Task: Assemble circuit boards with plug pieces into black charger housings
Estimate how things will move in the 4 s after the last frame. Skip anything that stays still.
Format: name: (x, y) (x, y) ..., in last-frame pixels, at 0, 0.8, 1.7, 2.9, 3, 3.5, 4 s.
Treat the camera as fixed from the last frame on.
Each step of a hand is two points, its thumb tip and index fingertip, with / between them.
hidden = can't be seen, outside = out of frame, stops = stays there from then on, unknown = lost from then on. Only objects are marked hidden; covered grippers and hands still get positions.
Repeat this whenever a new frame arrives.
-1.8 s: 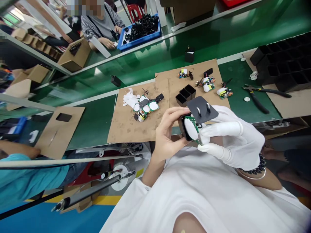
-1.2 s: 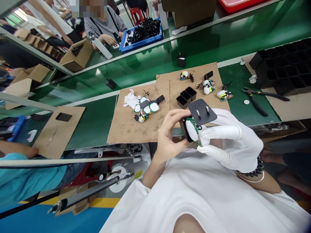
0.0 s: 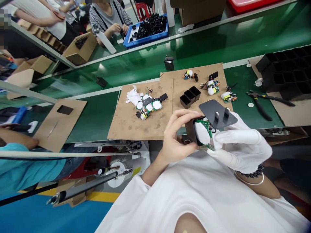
black charger housing: (192, 131) (192, 120) (196, 123) (207, 116) (207, 115) (203, 117) (206, 117)
green circuit board with plug piece: (204, 133) (197, 117) (198, 123) hidden hidden hidden hidden
left hand: (208, 143)/(201, 116) (200, 123)/(194, 112) (199, 132)/(197, 116) (212, 120)/(207, 113) (210, 117)/(206, 112) (206, 122)/(202, 112) (203, 112)/(207, 112)
right hand: (206, 145)/(214, 141) (199, 125)/(200, 114) (204, 117)/(202, 109) (207, 119)/(205, 112) (206, 117)/(205, 112) (204, 118)/(204, 116) (207, 118)/(205, 115)

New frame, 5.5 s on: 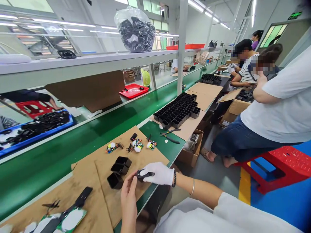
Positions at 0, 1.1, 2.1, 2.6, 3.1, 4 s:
black charger housing: (143, 175) (145, 177) (146, 167) (136, 169) (130, 172) (121, 123)
left hand: (136, 178)/(135, 175) (147, 177)/(145, 173) (131, 199)/(133, 195) (132, 199)/(134, 195) (131, 198)/(136, 194) (133, 203)/(135, 194)
right hand: (141, 183)/(139, 177) (147, 182)/(142, 178) (146, 165)/(143, 163) (139, 169)/(136, 165) (130, 171)/(126, 166) (115, 126)/(117, 123)

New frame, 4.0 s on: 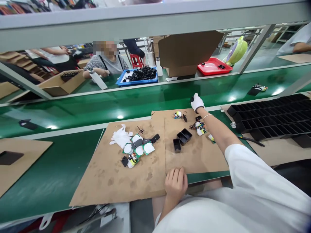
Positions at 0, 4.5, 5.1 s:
black charger housing: (177, 146) (219, 214) (190, 165)
green circuit board with plug piece: (178, 115) (210, 194) (192, 160)
left hand: (182, 173)/(185, 168) (213, 217)/(208, 204) (198, 171)/(187, 166)
right hand: (188, 99)/(190, 97) (214, 232)/outside (195, 167)/(196, 166)

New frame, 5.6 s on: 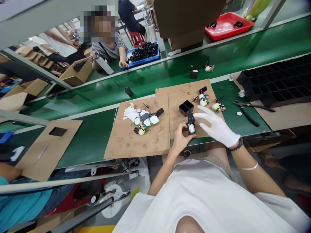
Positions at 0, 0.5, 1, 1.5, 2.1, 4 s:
black charger housing: (191, 128) (192, 128) (195, 128) (196, 127) (200, 124) (172, 116)
green circuit board with plug piece: (209, 68) (209, 68) (209, 68) (209, 68) (209, 68) (157, 80)
left hand: (195, 135)/(187, 129) (199, 134)/(188, 122) (197, 129)/(192, 120) (199, 130)/(194, 121) (181, 136)/(177, 128) (170, 122)/(168, 118)
right hand: (200, 123)/(192, 117) (194, 125)/(192, 124) (196, 123)/(198, 127) (195, 129)/(194, 122) (197, 129)/(195, 126) (152, 84)/(154, 81)

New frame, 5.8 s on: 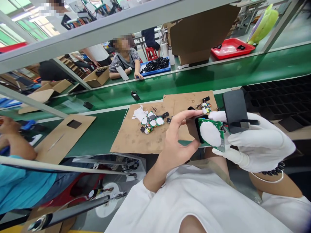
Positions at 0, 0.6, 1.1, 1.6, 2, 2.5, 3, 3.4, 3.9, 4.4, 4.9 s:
black charger housing: (197, 129) (188, 133) (198, 130) (199, 128) (194, 129) (194, 127) (190, 131) (191, 130) (198, 131) (197, 133) (198, 127)
green circuit board with plug piece: (212, 133) (210, 134) (208, 135) (202, 127) (196, 128) (196, 127) (190, 131) (191, 130) hidden hidden hidden
left hand: (206, 140)/(196, 114) (206, 143)/(196, 115) (206, 145)/(197, 118) (203, 137)/(194, 123) (199, 136)/(192, 123) (191, 139)/(188, 127) (197, 138)/(196, 128) (197, 135)/(194, 127) (201, 141)/(194, 127) (200, 139)/(195, 130) (184, 139)/(178, 128)

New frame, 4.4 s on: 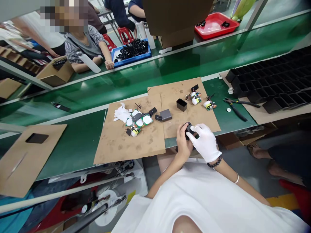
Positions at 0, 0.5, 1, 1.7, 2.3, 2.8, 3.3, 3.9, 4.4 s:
black charger housing: (166, 115) (166, 115) (166, 115) (166, 115) (166, 115) (166, 115) (166, 115) (161, 116) (174, 125)
black charger housing: (190, 131) (190, 124) (184, 124) (183, 122) (197, 115) (194, 111) (176, 63) (162, 76) (162, 76)
left hand: (193, 133)/(187, 124) (177, 136)/(168, 125) (180, 136)/(174, 125) (188, 132)/(181, 120) (175, 134)/(174, 130) (178, 135)/(179, 133) (181, 133)/(181, 131) (180, 132)/(175, 124) (180, 128)/(172, 119)
right hand: (189, 132)/(190, 129) (188, 130)/(186, 125) (187, 129)/(184, 126) (187, 128)/(184, 124) (201, 113)/(196, 114) (202, 113)/(194, 108) (178, 67)/(181, 67) (167, 119)/(161, 115) (176, 126)/(175, 121)

